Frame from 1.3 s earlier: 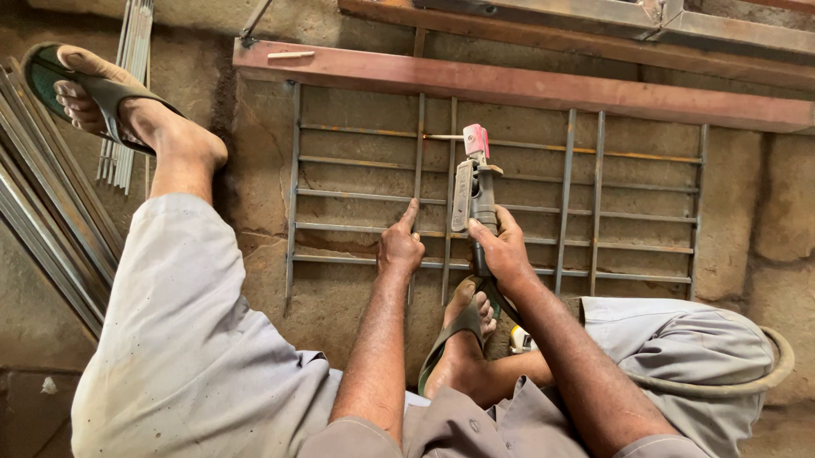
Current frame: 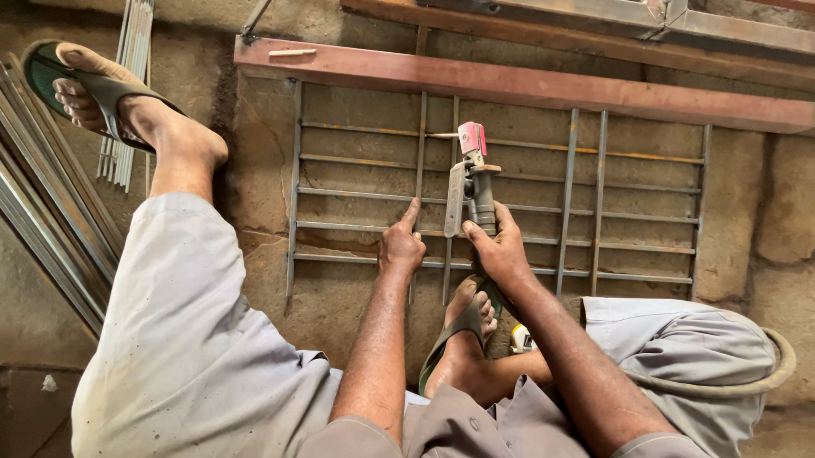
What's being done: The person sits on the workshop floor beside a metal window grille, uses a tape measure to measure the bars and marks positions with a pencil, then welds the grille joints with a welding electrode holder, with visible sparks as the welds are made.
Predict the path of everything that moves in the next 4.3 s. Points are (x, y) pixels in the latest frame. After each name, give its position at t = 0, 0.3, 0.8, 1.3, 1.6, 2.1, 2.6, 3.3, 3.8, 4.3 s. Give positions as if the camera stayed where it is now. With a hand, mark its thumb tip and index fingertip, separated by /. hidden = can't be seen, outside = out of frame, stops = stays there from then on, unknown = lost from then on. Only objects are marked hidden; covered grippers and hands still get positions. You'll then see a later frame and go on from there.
left hand: (416, 235)/(416, 198) (417, 235)/(417, 196) (415, 235)/(416, 196) (415, 236)/(416, 200) (415, 238)/(415, 202) (415, 237)/(415, 202) (411, 231)/(409, 192) (367, 203)/(356, 170) (411, 236)/(411, 197) (412, 236)/(411, 200)
right hand: (468, 224)/(474, 205) (484, 216)/(482, 213) (474, 222)/(478, 205) (473, 224)/(476, 209) (474, 224)/(476, 208) (473, 223)/(477, 207) (472, 226)/(477, 209) (469, 221)/(475, 206) stops

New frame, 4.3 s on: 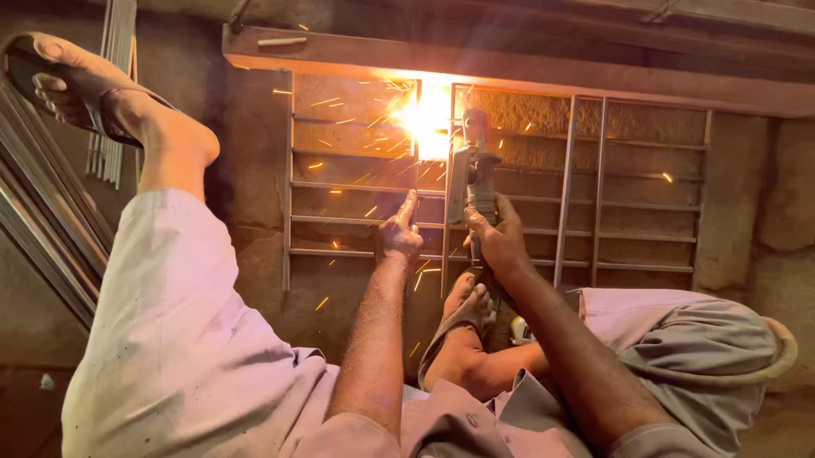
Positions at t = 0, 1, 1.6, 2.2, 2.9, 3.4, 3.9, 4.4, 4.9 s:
welding electrode holder with pink tip: (475, 182) (457, 191) (451, 196) (812, 194) (754, 422) (738, 429) outside stops
yellow and white tape measure: (522, 329) (522, 329) (522, 329) (522, 329) (522, 329) (522, 329) (529, 324) (537, 318) (538, 243)
left hand: (412, 228)/(411, 192) (405, 231)/(405, 193) (396, 238)/(397, 200) (410, 237)/(408, 197) (406, 229)/(403, 191) (451, 253)/(450, 232) (528, 337)/(538, 332) (529, 326)/(539, 305) (504, 229)/(526, 256)
right hand: (468, 209)/(470, 209) (455, 216)/(460, 203) (450, 221)/(453, 211) (699, 224)/(717, 213) (686, 439)/(723, 440) (682, 443)/(711, 451) (769, 378)/(778, 373) (599, 316)/(609, 289) (536, 259)/(540, 234)

